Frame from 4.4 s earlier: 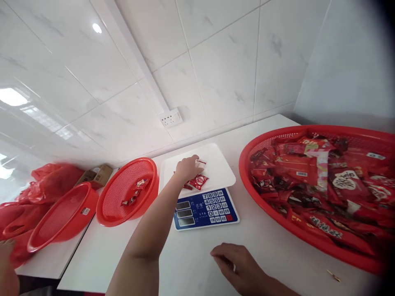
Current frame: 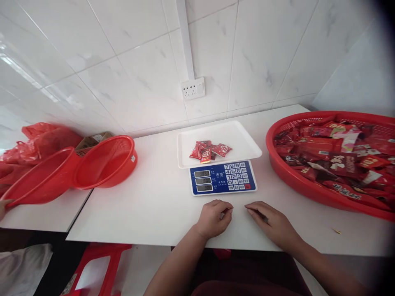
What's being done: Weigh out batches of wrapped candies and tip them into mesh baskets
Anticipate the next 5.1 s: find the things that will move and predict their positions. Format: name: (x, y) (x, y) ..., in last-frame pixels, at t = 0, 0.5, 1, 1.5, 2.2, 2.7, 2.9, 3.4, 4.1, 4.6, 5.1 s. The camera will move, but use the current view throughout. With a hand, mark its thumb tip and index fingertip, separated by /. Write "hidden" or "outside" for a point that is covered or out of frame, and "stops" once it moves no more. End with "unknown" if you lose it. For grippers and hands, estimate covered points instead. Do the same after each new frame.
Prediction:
bunch of red wrapped candies: (210, 150) (210, 150) (210, 150) (210, 150) (210, 150) (220, 149) (221, 149) (200, 141) (165, 147) (144, 150) (144, 150)
red candy packet with orange edge: (206, 155) (206, 155) (204, 152) (190, 144) hidden hidden hidden hidden (118, 171) stops
left hand: (229, 211)/(235, 209) (233, 219)/(240, 219) (212, 157)/(207, 142) (189, 148)/(192, 135) (201, 147)/(196, 136) (231, 151)/(218, 144) (230, 152)/(219, 145) (203, 139)/(198, 138) (163, 151)/(161, 145) (254, 231)/(258, 231) (247, 221)/(252, 221)
right hand: (250, 211)/(244, 209) (249, 203)/(246, 201) (249, 205)/(245, 204) (251, 208)/(245, 206) (249, 207)/(244, 206) (250, 208)/(245, 206) (250, 208)/(245, 206) (250, 208)/(245, 206) (266, 206)/(255, 203) (320, 174)/(305, 164) (353, 187)/(314, 171)

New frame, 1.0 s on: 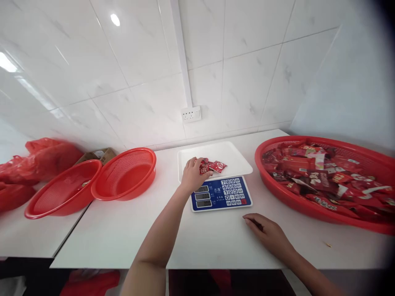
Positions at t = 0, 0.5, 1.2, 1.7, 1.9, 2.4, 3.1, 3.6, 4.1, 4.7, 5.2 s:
bunch of red wrapped candies: (212, 166) (212, 166) (212, 166) (217, 166) (217, 166) (199, 158) (166, 163) (146, 166) stops
red candy packet with orange edge: (203, 169) (190, 161) hidden hidden hidden hidden (119, 187) stops
large red and gold packet: hidden hidden hidden hidden hidden hidden hidden hidden hidden (327, 163) (226, 147)
left hand: (210, 172)/(205, 159) (189, 164)/(192, 153) (200, 164)/(195, 154) (227, 168)/(215, 161) (226, 168)/(216, 162) (202, 156)/(198, 156) (166, 166)/(164, 161) (254, 245)/(257, 246) (246, 236)/(251, 236) (244, 237)/(250, 236) (245, 239)/(249, 236)
right hand: (247, 219)/(243, 219) (249, 222)/(243, 222) (247, 222)/(242, 222) (248, 223)/(243, 222) (248, 223)/(243, 222) (248, 223)/(243, 222) (261, 218)/(251, 217) (303, 189)/(290, 180) (330, 199)/(298, 186) (320, 159)/(309, 150) (226, 142)/(224, 137)

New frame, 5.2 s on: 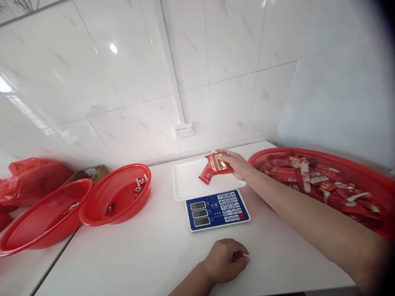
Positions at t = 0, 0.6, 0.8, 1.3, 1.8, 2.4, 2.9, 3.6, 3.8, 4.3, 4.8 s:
large red and gold packet: (219, 163) (234, 181) (249, 180) hidden hidden hidden (338, 206) stops
small orange-red candy packet: hidden hidden hidden hidden hidden hidden hidden (217, 176) (198, 187) stops
small bright red candy: hidden hidden hidden hidden hidden hidden hidden (211, 163) (209, 162) (205, 171) (205, 171)
right hand: (218, 158)/(217, 153) (230, 173)/(223, 164) (242, 174)/(233, 164) (319, 199)/(308, 200) (299, 205)/(286, 194) (289, 196)/(277, 190) unknown

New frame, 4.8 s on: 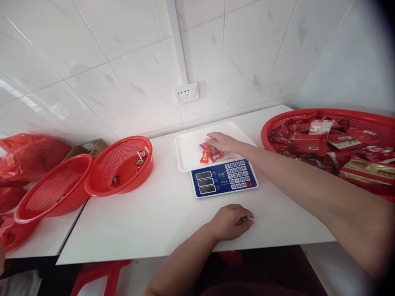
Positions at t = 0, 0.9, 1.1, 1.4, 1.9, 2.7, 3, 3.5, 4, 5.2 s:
large red and gold packet: (367, 173) hidden hidden hidden (354, 162) (223, 148) stops
small orange-red candy packet: (205, 157) (205, 157) (205, 157) (205, 157) (205, 157) (205, 157) (205, 157) (205, 157) (203, 156) (231, 212)
small dark red candy: (217, 155) (217, 155) (217, 155) (217, 155) (217, 155) (217, 155) (217, 155) (217, 155) hidden (230, 215)
left hand: (251, 224)/(255, 219) (253, 224)/(256, 220) (251, 222)/(257, 219) (250, 218)/(256, 218) (249, 218)/(257, 219) (250, 222)/(256, 219) (252, 224)/(256, 220) (253, 224)/(257, 223) (212, 158)/(206, 152) (246, 217)/(235, 203)

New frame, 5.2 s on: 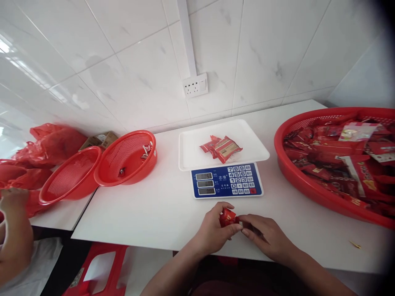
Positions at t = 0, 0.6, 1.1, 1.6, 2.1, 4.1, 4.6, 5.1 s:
red mesh basket: (71, 176) (71, 176) (71, 176) (71, 176) (71, 176) hidden hidden (145, 223)
small orange-red candy packet: (228, 217) (229, 209) (203, 158) (200, 156) stops
small dark red candy: (225, 222) (237, 217) (236, 213) (234, 225) (236, 225) (228, 214) stops
left hand: (242, 226)/(233, 209) (232, 210)/(231, 199) (208, 162)/(205, 153) (236, 232)/(235, 218) (235, 228)/(239, 224) unknown
right hand: (241, 229)/(235, 223) (243, 219)/(246, 224) (244, 216)/(245, 220) (240, 228)/(242, 232) (238, 229)/(235, 228) (239, 218)/(236, 223) (238, 223)/(234, 227) (238, 222)/(235, 226)

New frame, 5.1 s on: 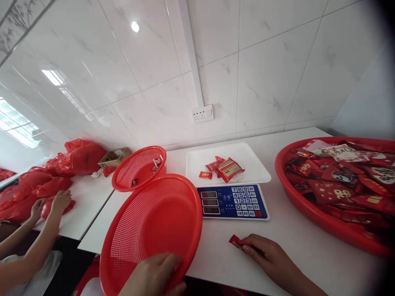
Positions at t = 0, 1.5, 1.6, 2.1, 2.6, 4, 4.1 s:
red mesh basket: (151, 234) (142, 203) stops
large red and gold packet: (230, 169) (189, 161) (173, 171) (143, 216) stops
flat red candy packet: (212, 166) (212, 166) (212, 166) (210, 165) (209, 164) (164, 185) (164, 185)
white candy packet with red end: hidden (233, 173) (233, 173) (233, 173) (233, 173) (235, 170) (226, 161)
left hand: (178, 273)/(180, 263) (189, 168)/(186, 157) (179, 169)/(175, 160) (229, 170)/(217, 163) (214, 165)/(209, 164) (239, 170)/(234, 159) (229, 165)/(227, 153)

